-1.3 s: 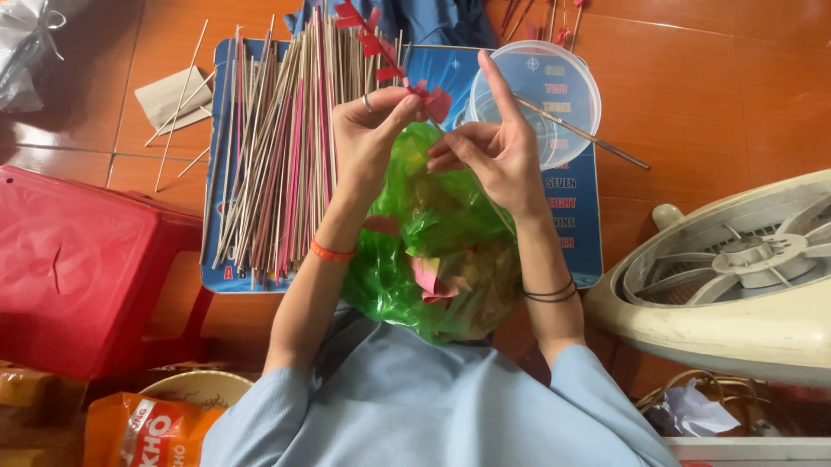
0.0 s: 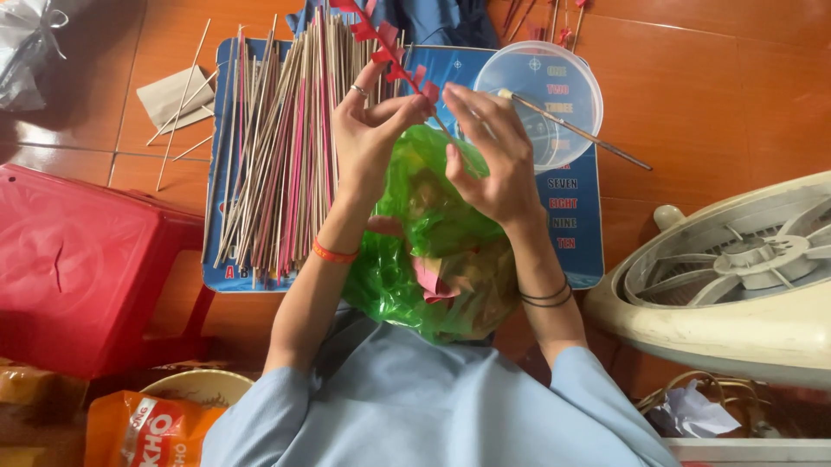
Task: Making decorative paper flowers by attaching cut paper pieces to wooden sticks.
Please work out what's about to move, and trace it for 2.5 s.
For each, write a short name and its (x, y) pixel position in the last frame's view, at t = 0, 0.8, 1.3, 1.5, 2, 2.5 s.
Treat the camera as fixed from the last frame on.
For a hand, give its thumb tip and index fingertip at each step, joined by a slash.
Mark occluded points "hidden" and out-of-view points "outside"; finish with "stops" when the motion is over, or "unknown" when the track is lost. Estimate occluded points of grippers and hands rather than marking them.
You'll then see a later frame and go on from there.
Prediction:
wooden stick with red paper petals: (418, 92) (416, 90) (410, 92) (411, 94) (413, 95) (462, 79)
left hand: (418, 102)/(389, 56) (411, 101)/(381, 59) (416, 98)/(383, 49) (416, 97)/(380, 43) (421, 103)/(370, 36) (407, 91)/(396, 45)
right hand: (451, 142)/(448, 91) (429, 143)/(428, 94) (441, 135)/(486, 71) (441, 134)/(489, 63) (441, 143)/(485, 61) (478, 135)/(517, 56)

